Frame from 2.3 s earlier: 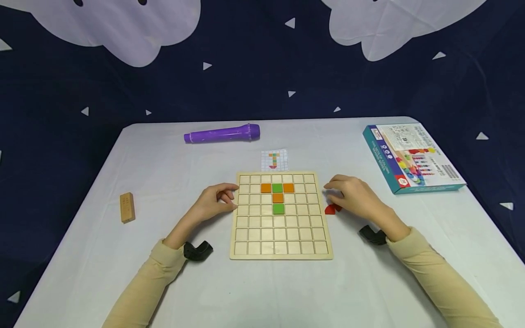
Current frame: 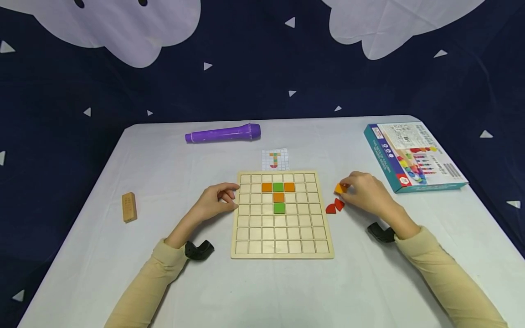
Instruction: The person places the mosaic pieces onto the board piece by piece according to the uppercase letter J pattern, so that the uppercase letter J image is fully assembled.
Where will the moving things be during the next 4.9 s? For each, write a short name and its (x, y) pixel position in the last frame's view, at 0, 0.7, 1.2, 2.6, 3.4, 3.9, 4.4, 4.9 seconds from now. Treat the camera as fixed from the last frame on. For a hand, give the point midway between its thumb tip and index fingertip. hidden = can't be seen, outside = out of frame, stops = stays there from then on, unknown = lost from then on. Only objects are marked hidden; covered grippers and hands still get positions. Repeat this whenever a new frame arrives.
orange square tile: (340, 189) (327, 197) (316, 203) (285, 219) (279, 220) stops
right hand: (343, 191) (329, 200) (319, 205) (291, 221) (282, 223) (292, 219) (308, 212) (327, 207)

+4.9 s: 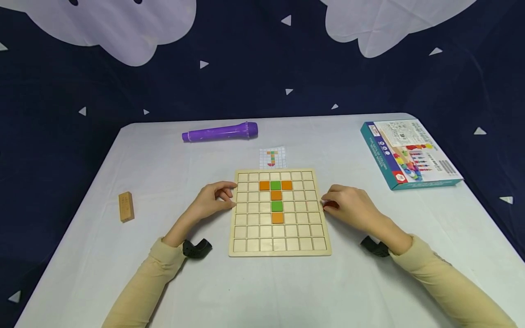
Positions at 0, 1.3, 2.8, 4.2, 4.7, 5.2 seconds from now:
red quarter-circle tile: hidden (339, 201) (299, 214) (268, 230) stops
right hand: (324, 205) (341, 204) (301, 217) (272, 235) stops

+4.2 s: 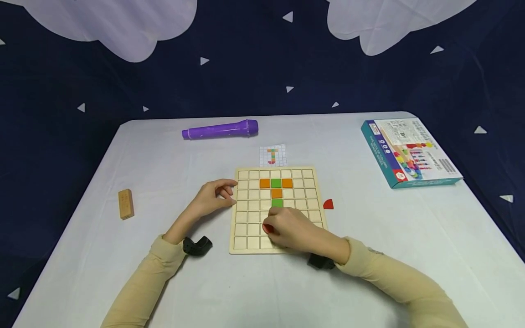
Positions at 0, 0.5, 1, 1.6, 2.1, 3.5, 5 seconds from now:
red quarter-circle tile: (328, 204) (328, 204) (328, 204) (328, 204) hidden (335, 206) (311, 213)
right hand: (272, 232) (268, 231) (269, 231) (291, 217) (313, 209) (333, 209) (309, 215)

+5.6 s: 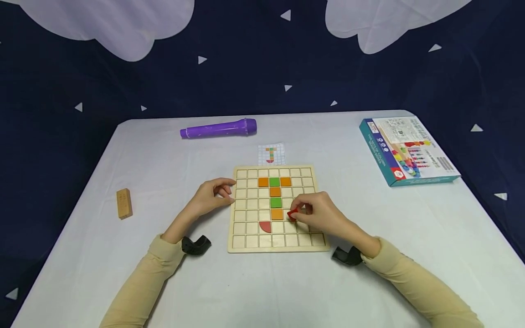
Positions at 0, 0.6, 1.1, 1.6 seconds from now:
red quarter-circle tile: (293, 213) (281, 222) (280, 224) hidden
right hand: (292, 216) (282, 222) (280, 225) unknown

